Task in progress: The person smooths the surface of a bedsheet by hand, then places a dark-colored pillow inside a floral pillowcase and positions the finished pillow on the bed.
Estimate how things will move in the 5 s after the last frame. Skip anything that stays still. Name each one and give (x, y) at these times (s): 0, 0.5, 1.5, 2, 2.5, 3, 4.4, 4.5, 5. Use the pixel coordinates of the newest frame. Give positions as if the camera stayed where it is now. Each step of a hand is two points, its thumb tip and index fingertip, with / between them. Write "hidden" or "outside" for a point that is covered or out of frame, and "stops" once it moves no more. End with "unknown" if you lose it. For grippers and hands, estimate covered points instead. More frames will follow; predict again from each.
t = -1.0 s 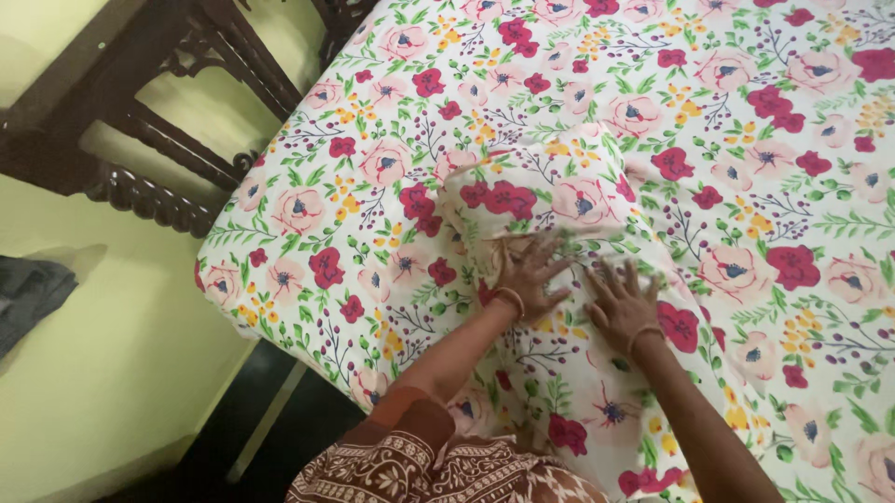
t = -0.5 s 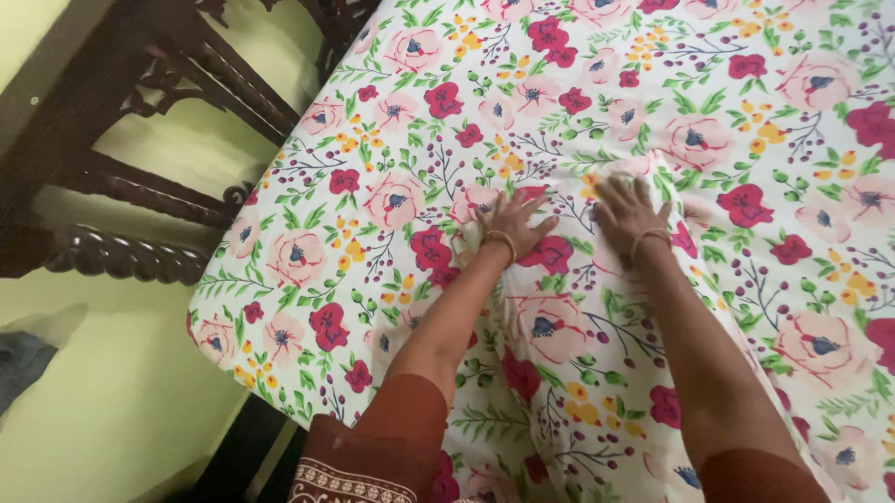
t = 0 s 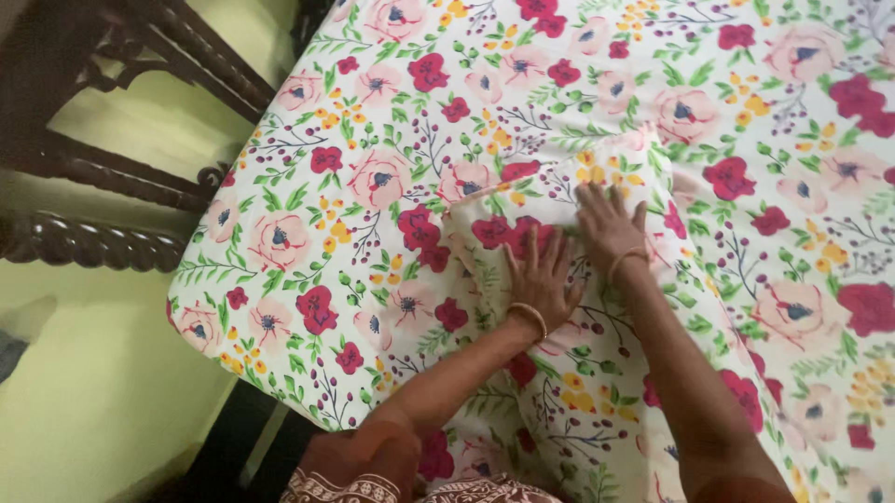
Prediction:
pillow in floral pillowcase: (629, 342) (629, 342) (629, 342) (629, 342) (629, 342) (629, 342) (752, 359) (878, 392) outside
left hand: (572, 277)/(561, 234) (589, 337)/(562, 294) (588, 408)/(604, 380) (599, 395)/(612, 353) (601, 314)/(609, 280) (570, 221)/(563, 183) (675, 160)/(611, 172) (851, 159)/(773, 156) outside
right hand: (594, 215)/(609, 184) (823, 444)/(821, 439) outside/(717, 477) (622, 455)/(645, 409) (637, 334)/(658, 297) (593, 198)/(595, 168) outside outside outside

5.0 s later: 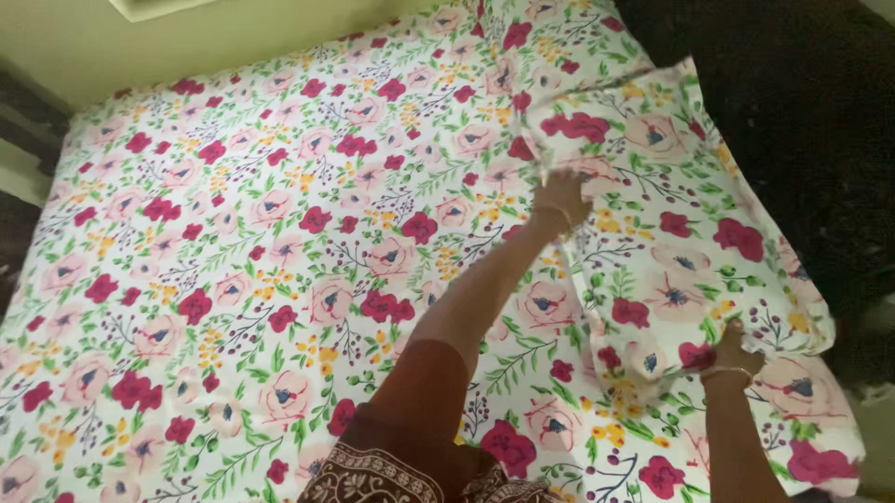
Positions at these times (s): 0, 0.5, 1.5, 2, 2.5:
pillow in floral pillowcase: (671, 226) (661, 245) hidden hidden hidden
left hand: (592, 201)/(579, 169) (482, 439)/(477, 403) (186, 410)/(162, 412) (227, 312)/(217, 295) (192, 315)/(172, 297)
right hand: (748, 334)/(749, 350) (677, 279)/(707, 267) (481, 274)/(500, 259) (261, 387)/(239, 378) (288, 166)/(311, 149)

